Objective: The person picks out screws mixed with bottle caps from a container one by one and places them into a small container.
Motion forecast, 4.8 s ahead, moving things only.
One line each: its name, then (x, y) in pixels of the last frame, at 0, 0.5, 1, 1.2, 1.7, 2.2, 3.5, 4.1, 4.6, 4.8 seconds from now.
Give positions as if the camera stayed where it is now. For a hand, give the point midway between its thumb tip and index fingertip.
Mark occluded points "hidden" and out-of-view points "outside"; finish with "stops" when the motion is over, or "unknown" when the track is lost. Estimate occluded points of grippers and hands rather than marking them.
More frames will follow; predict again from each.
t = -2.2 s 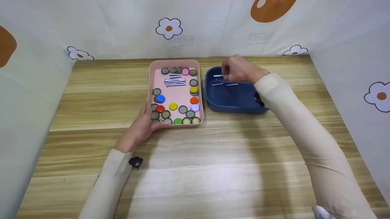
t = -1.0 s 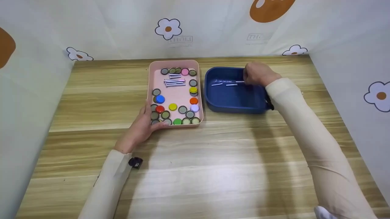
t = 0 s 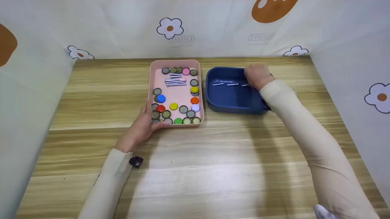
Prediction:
right hand: (250, 78) (248, 79) (248, 80) (248, 80) (245, 77) (237, 75) (201, 75) (186, 81) (180, 84) (177, 84)

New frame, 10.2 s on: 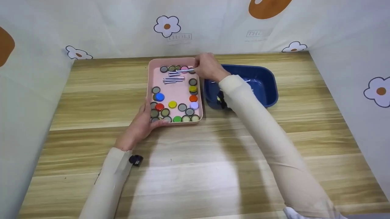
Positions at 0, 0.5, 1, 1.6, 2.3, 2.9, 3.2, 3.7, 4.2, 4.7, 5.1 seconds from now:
long silver screw: (185, 71) (200, 73) (209, 77) (220, 79) (218, 86) stops
right hand: (192, 73) (207, 75) (216, 78) (227, 81) (224, 86) (225, 88) (225, 85) (222, 82) (216, 79) (202, 76) (192, 76)

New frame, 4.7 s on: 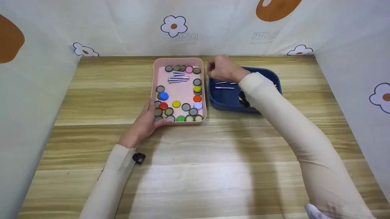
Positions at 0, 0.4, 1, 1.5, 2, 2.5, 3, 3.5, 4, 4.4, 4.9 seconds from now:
right hand: (207, 76) (197, 76) (185, 76) (181, 75) (182, 73) (184, 75) (186, 77) stops

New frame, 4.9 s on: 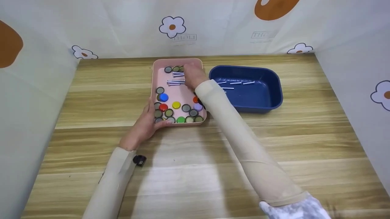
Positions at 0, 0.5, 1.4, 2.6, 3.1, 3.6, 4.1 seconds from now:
long silver screw: (177, 81) (176, 80) (180, 73) (209, 70) (220, 75) (229, 79) (234, 81)
right hand: (184, 80) (182, 80) (185, 78) (217, 74) (229, 78) (237, 82) (242, 85)

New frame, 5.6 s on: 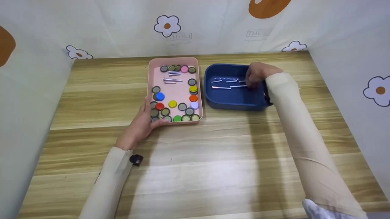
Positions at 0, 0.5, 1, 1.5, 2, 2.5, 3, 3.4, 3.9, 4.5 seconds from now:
right hand: (248, 87) (251, 89) (248, 88) (241, 84) (234, 81) (222, 78) (214, 80) (206, 80) (193, 83) (186, 85)

